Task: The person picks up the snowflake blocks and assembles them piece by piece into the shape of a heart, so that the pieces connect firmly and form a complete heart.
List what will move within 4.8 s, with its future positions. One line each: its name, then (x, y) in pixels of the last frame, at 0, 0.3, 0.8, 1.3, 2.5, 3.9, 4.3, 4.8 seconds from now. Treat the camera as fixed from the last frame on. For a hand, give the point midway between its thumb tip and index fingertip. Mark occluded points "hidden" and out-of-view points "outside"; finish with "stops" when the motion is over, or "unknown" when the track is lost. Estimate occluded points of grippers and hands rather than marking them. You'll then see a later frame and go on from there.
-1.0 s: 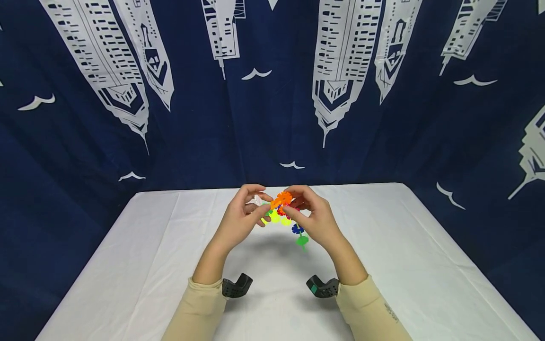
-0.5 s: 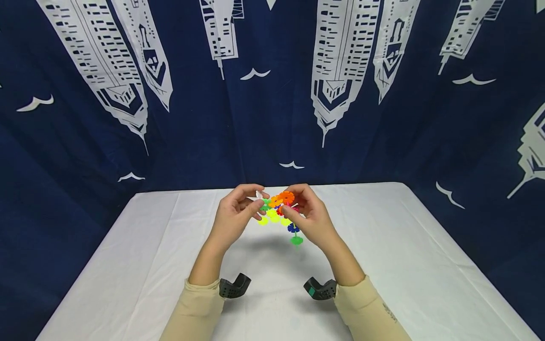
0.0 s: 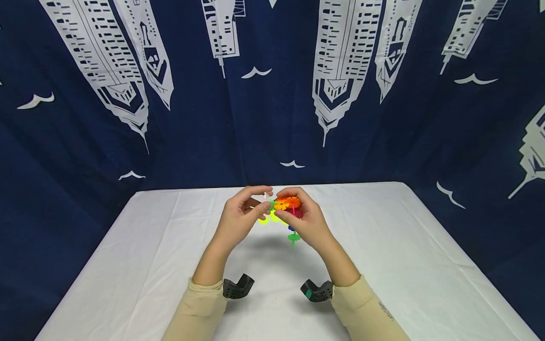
multicolored snowflake block chain: (292, 208) (295, 208) (298, 209) (302, 208) (307, 206) (307, 210) stops
yellow snowflake block: (263, 221) (263, 221) (263, 221) (263, 221) (263, 220) (262, 200) (269, 198) (271, 202)
left hand: (277, 198) (280, 201) (283, 201) (274, 200) (270, 220) (271, 203) (277, 197) (276, 201)

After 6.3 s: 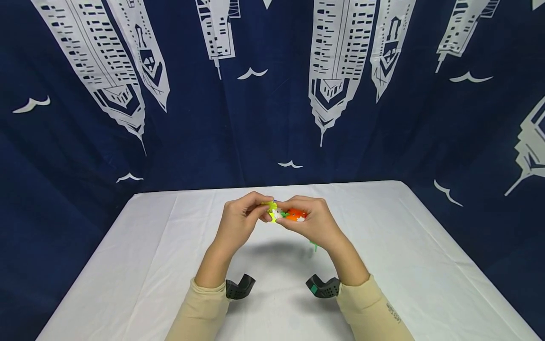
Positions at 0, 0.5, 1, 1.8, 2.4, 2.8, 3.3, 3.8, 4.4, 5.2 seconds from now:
multicolored snowflake block chain: (298, 216) (298, 216) (298, 216) (309, 212) (313, 210) (312, 210) (311, 211) stops
yellow snowflake block: (272, 206) (274, 207) (275, 207) (286, 194) (291, 192) (289, 192) stops
yellow snowflake block: (271, 213) (271, 213) (271, 213) (271, 213) (271, 213) (271, 213) (270, 215) (268, 216) (257, 219) (265, 199)
left hand: (278, 206) (279, 206) (279, 207) (275, 205) (279, 208) (277, 211) (277, 217) (273, 217) (263, 219) (273, 198)
right hand: (282, 214) (281, 215) (282, 215) (294, 203) (298, 200) (297, 202) (296, 202) (297, 202) (293, 201) (291, 199)

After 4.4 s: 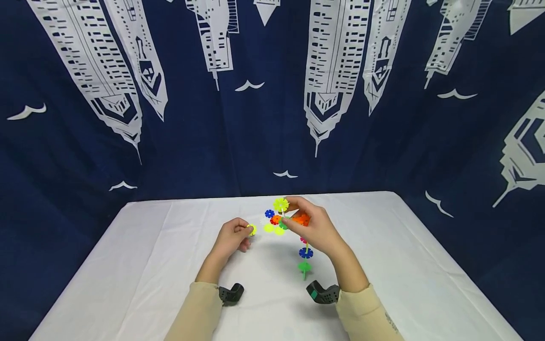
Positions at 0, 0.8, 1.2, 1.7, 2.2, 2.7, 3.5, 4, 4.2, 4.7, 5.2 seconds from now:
multicolored snowflake block chain: (303, 222) (303, 224) (304, 227) (301, 240) (304, 244) (306, 252) (300, 245) (301, 240) (303, 239) stops
yellow snowflake block: (281, 205) (281, 205) (280, 208) (281, 213) (284, 216) (285, 220) (282, 216) (289, 208) (291, 207) stops
yellow snowflake block: (252, 229) (261, 208) (264, 211) (267, 213) (271, 215) (274, 218) (271, 216) (278, 209) (279, 207) stops
left hand: (258, 229) (269, 208) (271, 214) (273, 216) (276, 218) (278, 222) (275, 217) (270, 209) (267, 212) (276, 222) (276, 225)
right hand: (288, 211) (287, 209) (284, 213) (285, 213) (287, 216) (289, 222) (283, 218) (288, 211) (289, 209) stops

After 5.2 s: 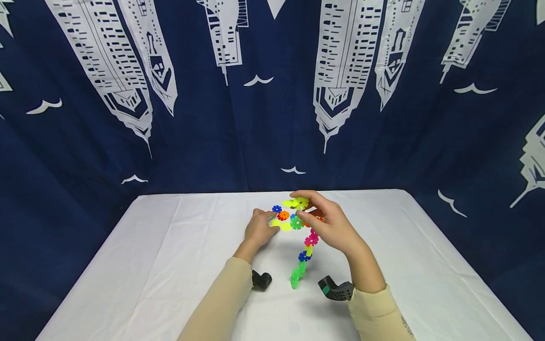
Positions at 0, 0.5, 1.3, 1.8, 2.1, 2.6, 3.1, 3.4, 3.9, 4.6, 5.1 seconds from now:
yellow snowflake block: (301, 203) (303, 202) (302, 203) (304, 206) (304, 206) (304, 207) (307, 211) (308, 214) (307, 215) (308, 211) (314, 207)
yellow snowflake block: (290, 204) (290, 202) (291, 203) (291, 207) (292, 208) (292, 210) (294, 212) (295, 214) (295, 215) (297, 211) (301, 207)
yellow snowflake block: (276, 223) (275, 226) (271, 226) (266, 220) (267, 211) (279, 210) (284, 212) (286, 214) (287, 216) (288, 213) (292, 208)
left hand: (283, 221) (283, 225) (279, 230) (275, 222) (276, 213) (284, 211) (288, 214) (289, 216) (290, 217) (288, 211) (282, 206)
right hand: (299, 206) (300, 206) (300, 206) (300, 209) (299, 210) (298, 210) (298, 212) (298, 216) (296, 217) (299, 213) (303, 207)

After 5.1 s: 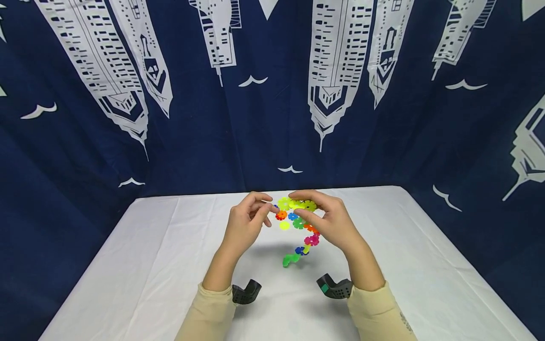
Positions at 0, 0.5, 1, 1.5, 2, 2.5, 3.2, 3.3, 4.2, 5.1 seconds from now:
multicolored snowflake block chain: (313, 233) (317, 232) (319, 231) (320, 231) (320, 231) (320, 231) (317, 236) (316, 236) (320, 244) (320, 247)
yellow snowflake block: (284, 225) (284, 225) (284, 225) (285, 226) (282, 229) (282, 235) (269, 203) (270, 203) (275, 205) (275, 206)
left hand: (278, 204) (283, 218) (291, 229) (291, 227) (288, 230) (286, 232) (276, 206) stops
right hand: (299, 205) (303, 202) (304, 202) (305, 202) (304, 203) (304, 203) (298, 205) (299, 204) (294, 209) (290, 212)

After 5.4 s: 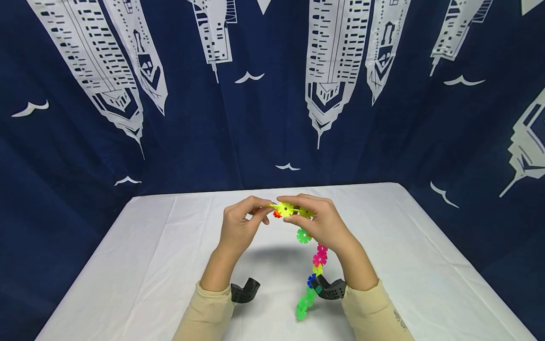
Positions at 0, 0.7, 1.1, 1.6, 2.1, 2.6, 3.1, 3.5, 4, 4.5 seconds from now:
multicolored snowflake block chain: (322, 249) (323, 251) (321, 249) (318, 243) (315, 234) (317, 233) stops
yellow snowflake block: (307, 213) (308, 215) (306, 213) (310, 210) (316, 205) (318, 204) (318, 205) (317, 206) (314, 208) (313, 210)
yellow snowflake block: (285, 209) (287, 211) (286, 208) (291, 203) (299, 197) (301, 197) (301, 197) (301, 198) (300, 200) (299, 203)
yellow snowflake block: (274, 207) (276, 209) (276, 205) (280, 198) (289, 191) (291, 190) (292, 191) (292, 192) (291, 195) (289, 198)
white snowflake block: hidden hidden hidden hidden hidden (268, 214) (268, 214) (264, 215) (257, 212) (260, 201)
left hand: (278, 209) (282, 212) (281, 209) (278, 202) (283, 210) (274, 213) (274, 215) (271, 217) (264, 215) (270, 204)
right hand: (287, 211) (287, 213) (288, 211) (292, 205) (299, 197) (301, 197) (300, 198) (299, 199) (299, 201) (298, 204)

